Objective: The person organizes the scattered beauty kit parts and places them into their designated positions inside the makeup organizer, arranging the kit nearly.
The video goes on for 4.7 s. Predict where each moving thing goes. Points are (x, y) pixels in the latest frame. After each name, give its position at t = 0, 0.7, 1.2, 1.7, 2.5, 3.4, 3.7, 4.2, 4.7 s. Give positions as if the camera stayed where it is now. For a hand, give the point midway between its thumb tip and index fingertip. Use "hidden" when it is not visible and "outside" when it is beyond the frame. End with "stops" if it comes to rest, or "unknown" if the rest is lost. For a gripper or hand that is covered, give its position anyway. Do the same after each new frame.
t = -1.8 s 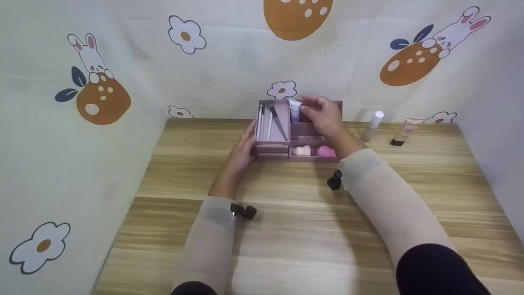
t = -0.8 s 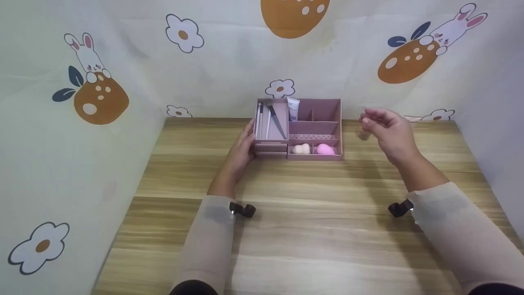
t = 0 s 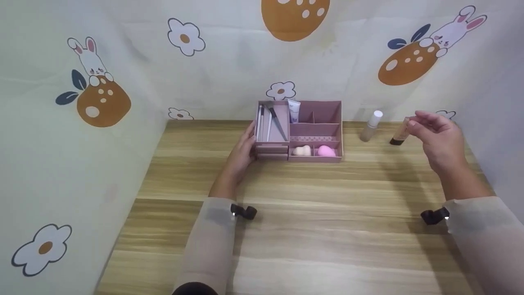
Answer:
beige BB cream tube with black cap: (402, 132) (402, 132) (404, 132) (403, 133) (385, 132) (345, 120) (334, 112) (318, 106) (309, 113)
right hand: (406, 122) (423, 119) (410, 122) (408, 125) (391, 121) (352, 109) (341, 101) (322, 95) (310, 104)

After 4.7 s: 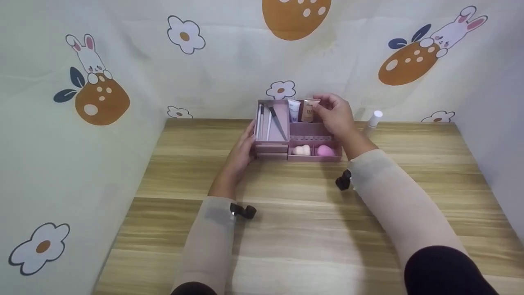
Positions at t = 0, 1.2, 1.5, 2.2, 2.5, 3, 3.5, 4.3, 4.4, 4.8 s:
right hand: (310, 103) (313, 109) (326, 111) (359, 120) (375, 119) (384, 118) (380, 119) (371, 118) (371, 119) (371, 114)

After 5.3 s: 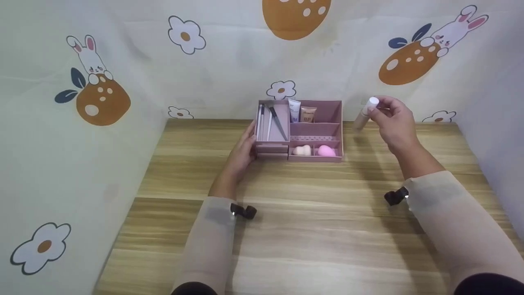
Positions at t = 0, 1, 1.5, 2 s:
foundation bottle with white cap: (366, 113) (337, 104) (332, 104) (328, 110)
right hand: (366, 107) (338, 96) (332, 97) (326, 105)

